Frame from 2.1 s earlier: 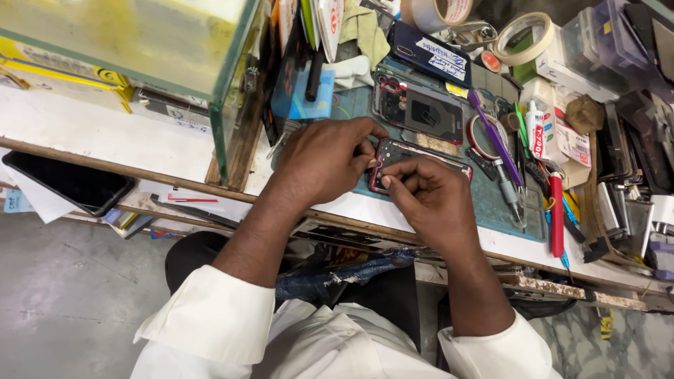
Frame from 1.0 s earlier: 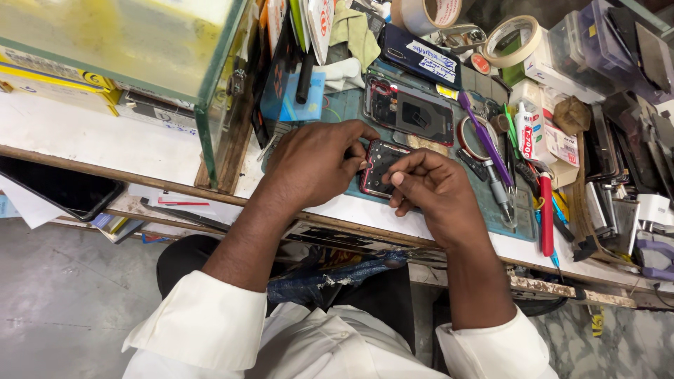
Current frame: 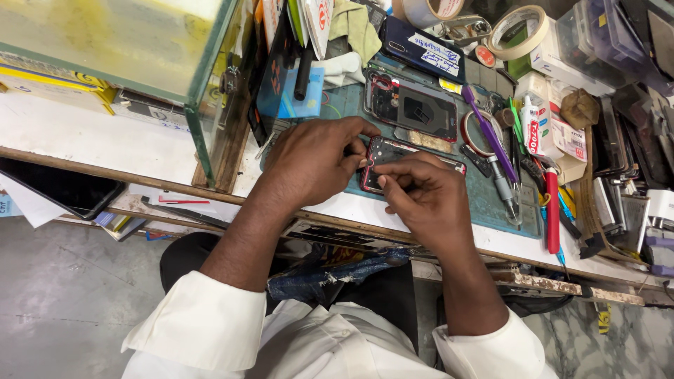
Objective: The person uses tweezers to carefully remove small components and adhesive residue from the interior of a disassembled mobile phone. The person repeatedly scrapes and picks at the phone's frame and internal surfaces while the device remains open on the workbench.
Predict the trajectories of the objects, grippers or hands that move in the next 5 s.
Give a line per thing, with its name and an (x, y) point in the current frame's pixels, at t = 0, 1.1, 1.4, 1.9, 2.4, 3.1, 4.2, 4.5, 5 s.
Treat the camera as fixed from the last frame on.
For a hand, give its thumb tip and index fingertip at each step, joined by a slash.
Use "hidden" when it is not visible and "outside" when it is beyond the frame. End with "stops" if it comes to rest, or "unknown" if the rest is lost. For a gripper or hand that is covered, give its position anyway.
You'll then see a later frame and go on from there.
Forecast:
right hand: (382, 181)/(380, 170) (377, 185)/(373, 177) (377, 182)/(374, 175) (380, 178)/(378, 170) (380, 177)/(378, 169) (380, 178)/(378, 172) (382, 189)/(372, 182) (388, 188)/(373, 184) (408, 187)/(403, 178)

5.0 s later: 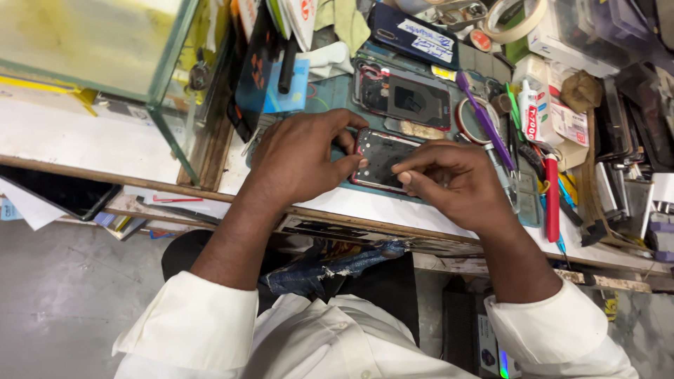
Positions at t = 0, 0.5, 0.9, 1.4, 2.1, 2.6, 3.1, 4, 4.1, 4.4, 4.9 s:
red-edged phone frame: (398, 164) (397, 163) (395, 163) (396, 163) (393, 165) (392, 163) (400, 139) (378, 174) (370, 183) (377, 182) (389, 182)
left hand: (356, 162)/(361, 127) (350, 162)/(358, 126) (348, 163)/(352, 128) (347, 158)/(356, 125) (349, 172)/(353, 115) (346, 165)/(358, 119) (365, 119)/(382, 71) (373, 148)/(400, 114) (380, 151)/(408, 131) (392, 158)/(416, 145) (378, 167)/(377, 128)
right hand: (404, 178)/(399, 169) (420, 166)/(414, 157) (427, 172)/(421, 161) (431, 175)/(426, 162) (386, 160)/(382, 147) (408, 174)/(407, 163) (437, 152)/(439, 142) (448, 209)/(448, 202) (457, 205)/(459, 198) (456, 204)/(457, 196) (440, 187)/(443, 178)

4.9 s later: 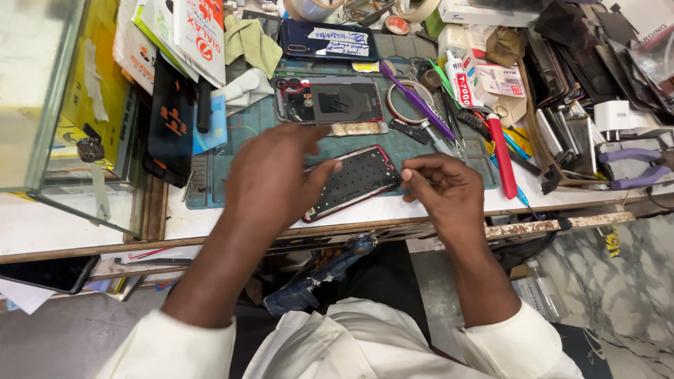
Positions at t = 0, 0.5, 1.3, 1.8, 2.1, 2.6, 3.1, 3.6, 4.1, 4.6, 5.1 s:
left hand: (335, 170)/(324, 134) (328, 235)/(284, 178) (337, 234)/(297, 174) (330, 237)/(297, 180) (329, 235)/(296, 180) (329, 234)/(297, 180) (331, 235)/(299, 175) (332, 230)/(300, 175) (332, 232)/(303, 176) (336, 235)/(304, 169) (298, 217)/(293, 211)
right hand: (405, 173)/(407, 163) (374, 166)/(370, 154) (332, 176)/(330, 168) (319, 180)/(317, 173) (317, 184)/(315, 175) (322, 196)/(316, 189) (333, 212)/(327, 205) (340, 217)/(331, 211) (351, 212)/(332, 211) (345, 199)/(341, 195) (332, 199)/(326, 192)

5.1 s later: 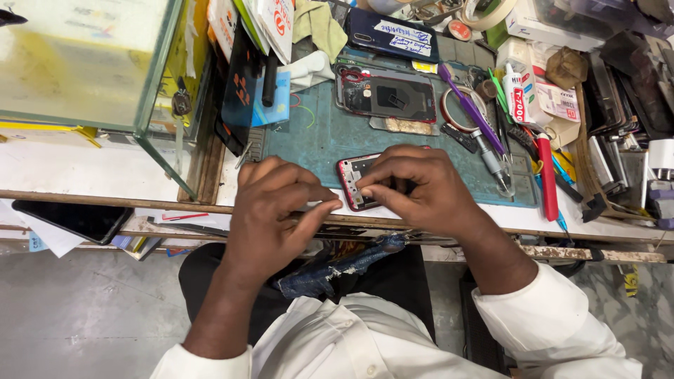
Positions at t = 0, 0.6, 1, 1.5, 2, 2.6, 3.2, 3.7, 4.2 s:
red-edged phone frame: (388, 180) (386, 181) (385, 184) (388, 185) (391, 189) (405, 185) (407, 184) (396, 182) (392, 182)
small metal blade: hidden hidden hidden (351, 168) (365, 170) hidden hidden (462, 155) (444, 160)
left hand: (333, 205)/(329, 198) (356, 227)/(324, 167) (366, 229)/(335, 167) (372, 232)/(338, 175) (376, 229)/(343, 177) (377, 228)/(346, 174) (377, 231)/(347, 173) (372, 231)/(340, 164) (393, 227)/(367, 153)
right hand: (367, 193)/(363, 185) (367, 181)/(361, 171) (355, 175)/(357, 167) (356, 175)/(366, 174) (374, 174)/(386, 173) (426, 162)/(438, 165) (454, 162)/(465, 163) (465, 160)/(469, 158) (450, 165)/(450, 159)

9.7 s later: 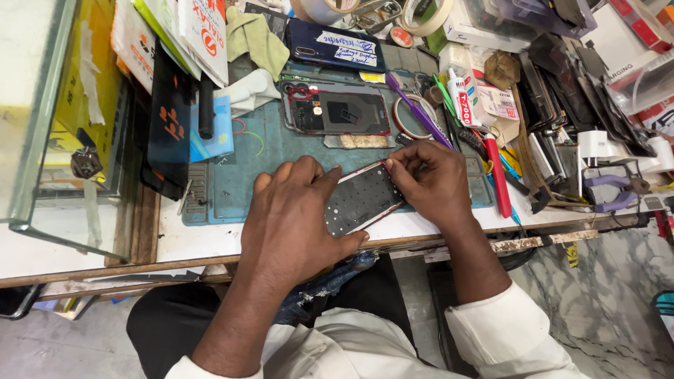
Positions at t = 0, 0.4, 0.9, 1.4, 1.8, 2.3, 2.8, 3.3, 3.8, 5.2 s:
red-edged phone frame: (359, 201) (359, 205) (365, 202) (356, 198) (348, 200) (343, 195) (340, 200) (343, 204) (347, 208) (352, 203)
left hand: (357, 240)/(336, 171) (361, 242)/(341, 173) (361, 241)/(340, 175) (366, 218)/(340, 159) (337, 197)/(333, 192) (255, 180)/(255, 169) (325, 262)/(296, 181) (322, 258)/(303, 189) (331, 265)/(309, 189) (331, 256)/(308, 188)
right hand: (391, 162)/(396, 161) (387, 168)/(392, 170) (395, 166)/(397, 167) (382, 182)/(384, 173) (364, 195)/(367, 187) (393, 166)/(397, 162) (387, 163)/(391, 161) (381, 165)/(389, 164) (382, 172)/(390, 174) (396, 168)/(396, 156)

